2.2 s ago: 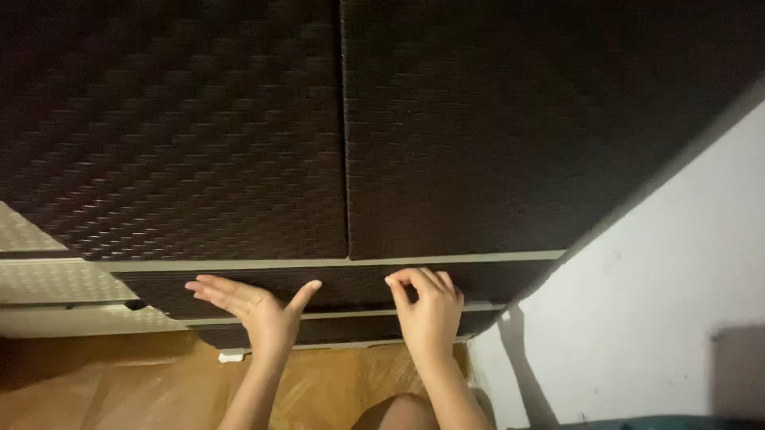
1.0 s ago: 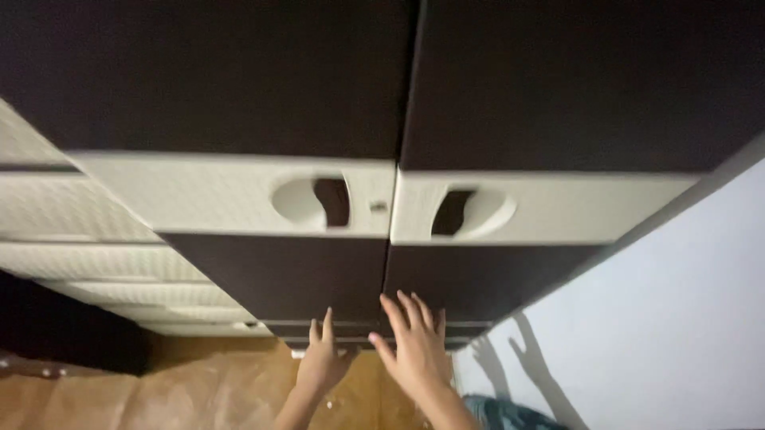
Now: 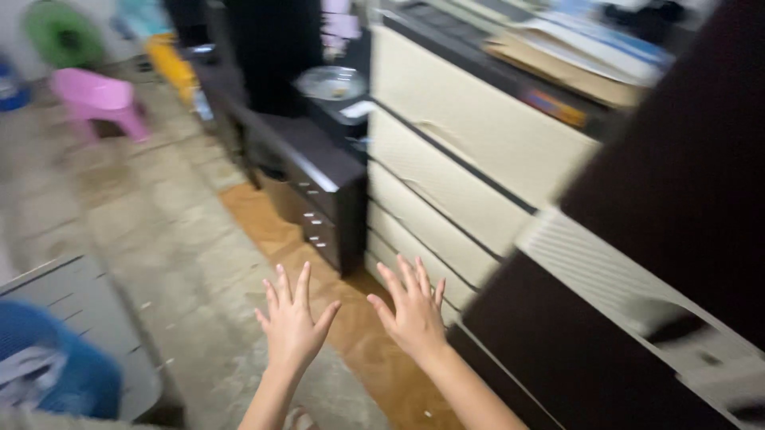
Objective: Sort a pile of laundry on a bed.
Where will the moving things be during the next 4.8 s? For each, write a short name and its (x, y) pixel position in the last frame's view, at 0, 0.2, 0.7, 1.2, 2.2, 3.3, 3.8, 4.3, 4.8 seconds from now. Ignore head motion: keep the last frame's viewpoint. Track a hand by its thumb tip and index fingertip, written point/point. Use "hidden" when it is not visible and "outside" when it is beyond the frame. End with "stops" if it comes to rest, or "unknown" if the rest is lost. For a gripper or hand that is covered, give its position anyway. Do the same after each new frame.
left hand: (339, 305)/(305, 264) (320, 288)/(283, 251) (238, 211)/(203, 187) (169, 146)/(131, 125) (32, 31)/(1, 7) outside outside outside outside
right hand: (371, 299)/(382, 265) (341, 276)/(349, 242) (257, 196)/(265, 171) (178, 128)/(185, 107) (51, 26)/(58, 10) outside outside outside outside

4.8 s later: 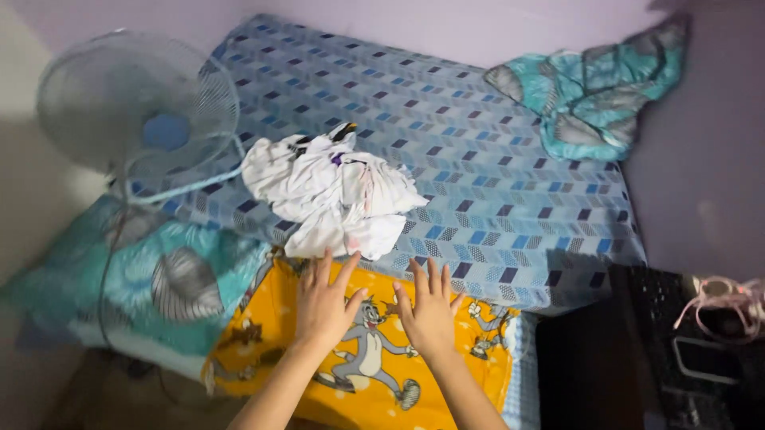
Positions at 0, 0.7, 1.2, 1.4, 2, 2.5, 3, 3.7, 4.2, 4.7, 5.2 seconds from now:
purple and white jersey: (359, 185) (359, 185) (359, 185) (359, 185) (361, 183) (361, 142) (381, 111) (365, 158) (403, 136) (369, 177) (348, 159)
left hand: (364, 291)/(356, 252) (335, 244)/(334, 207) (354, 193)/(349, 158) (362, 180)/(354, 149) (331, 203)/(317, 177) (341, 189)/(333, 165) (363, 151)/(361, 144) (340, 133)/(337, 126) (339, 182)/(331, 140) (373, 124)/(386, 134) (341, 89)/(353, 101)
right hand: (396, 287)/(414, 261) (355, 243)/(380, 225) (366, 187)/(387, 172) (371, 187)/(385, 180) (371, 209)/(385, 203) (372, 139)/(367, 144) (412, 28)/(410, 24) (394, 164)/(390, 170) (449, 86)/(441, 79) (447, 175)/(448, 186) (398, 227)/(396, 236)

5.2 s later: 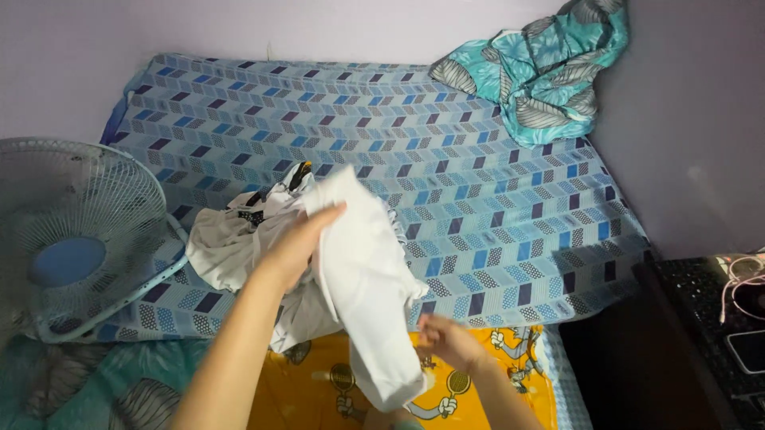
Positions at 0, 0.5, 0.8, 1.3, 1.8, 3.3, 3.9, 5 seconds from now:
purple and white jersey: (365, 287) (346, 238) (356, 220) (404, 256) (377, 242) (348, 253) (358, 252) (354, 236)
left hand: (339, 209)/(349, 206) (328, 166)/(347, 167) (349, 140)/(353, 145) (408, 251)/(393, 205) (391, 201)/(390, 189) (339, 250)/(335, 212) (339, 260)/(339, 237) (350, 218)/(369, 220)
right hand: (423, 319)/(423, 329) (397, 318)/(398, 303) (416, 284)/(405, 286) (427, 203)/(416, 206) (380, 247)/(388, 213) (378, 235)/(382, 231) (380, 224)/(371, 228) (406, 198)/(371, 224)

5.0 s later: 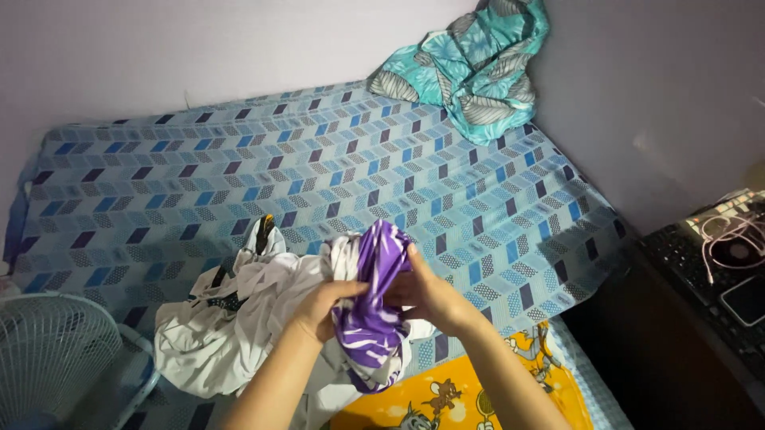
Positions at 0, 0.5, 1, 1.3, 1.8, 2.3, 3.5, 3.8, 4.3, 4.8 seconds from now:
purple and white jersey: (371, 305) (381, 295) (382, 288) (371, 298) (387, 300) (421, 291) (376, 304) (380, 306) (415, 308) (419, 296)
left hand: (361, 287)/(380, 281) (371, 279)/(360, 251) (377, 287)/(383, 276) (369, 250)/(380, 239) (368, 305)/(366, 289) (364, 281)/(368, 281) (373, 279)/(394, 259) (382, 293)/(388, 277) (323, 332)/(318, 319) (400, 312)/(397, 285)
right hand: (415, 249)/(380, 282) (438, 219)/(418, 230) (451, 218)/(470, 183) (380, 312)/(390, 320) (424, 221)/(405, 218) (463, 216)/(436, 220) (422, 265)/(418, 266) (419, 263)/(411, 262) (501, 225)/(578, 184) (511, 203)/(595, 151)

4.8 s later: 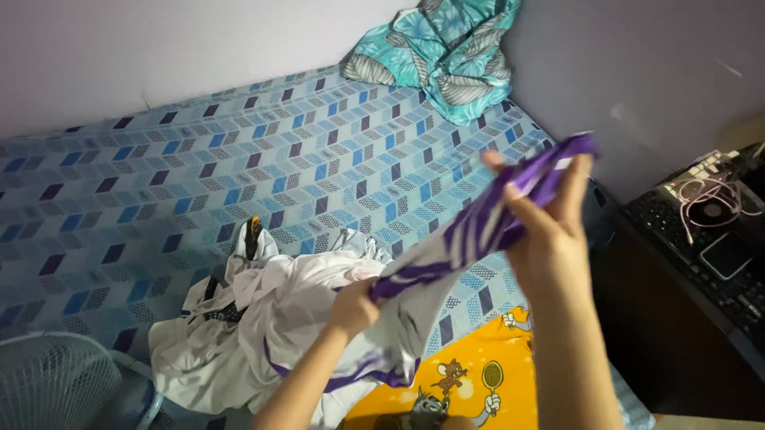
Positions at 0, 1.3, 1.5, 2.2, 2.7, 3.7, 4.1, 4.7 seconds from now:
purple and white jersey: (412, 287) (479, 259) stops
white shirt with red and green print: (325, 275) (428, 271) (473, 237) (433, 219) (401, 230) (382, 238) (418, 208) (414, 232)
left hand: (392, 303)/(385, 275) (391, 239)/(384, 245) (430, 199)/(426, 204) (423, 250)/(390, 210) (383, 246)/(381, 230) (303, 232)/(282, 216) (379, 223)/(379, 217) (352, 250)/(349, 239)
right hand: (506, 190)/(583, 130) (456, 286)/(444, 269) (430, 290)/(424, 258) (404, 209)/(391, 214) (399, 228)/(391, 225) (447, 207)/(436, 210) (444, 192)/(432, 193) (435, 224)/(424, 202)

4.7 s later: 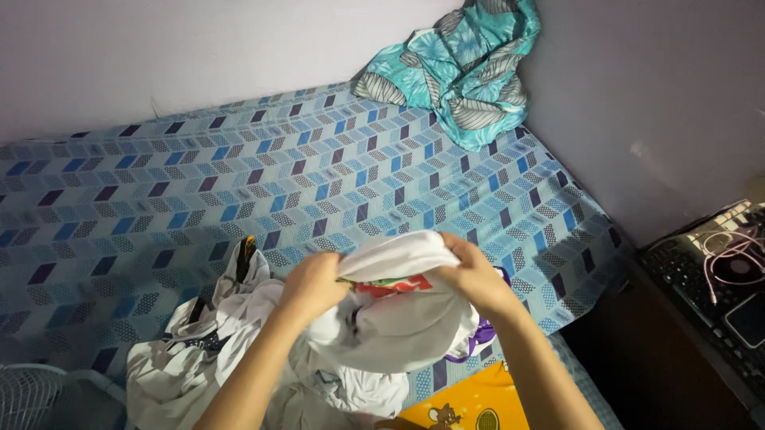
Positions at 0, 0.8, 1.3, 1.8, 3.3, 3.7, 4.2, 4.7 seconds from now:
white shirt with red and green print: (394, 301) (393, 296) (387, 298) (389, 303) (369, 265) (395, 257) (420, 274) (394, 275)
left hand: (343, 287)/(342, 274) (376, 286)/(379, 271) (366, 273)/(360, 260) (391, 285)/(394, 270) (403, 275)/(392, 238) (368, 248)/(372, 238) (396, 276)/(387, 262) (366, 242)/(379, 241)
right hand: (431, 269)/(422, 242) (410, 282)/(425, 259) (407, 310)/(409, 286) (425, 263)/(421, 243) (427, 227)/(418, 227) (445, 212)/(440, 179) (460, 216)/(436, 193) (437, 243)/(439, 234)

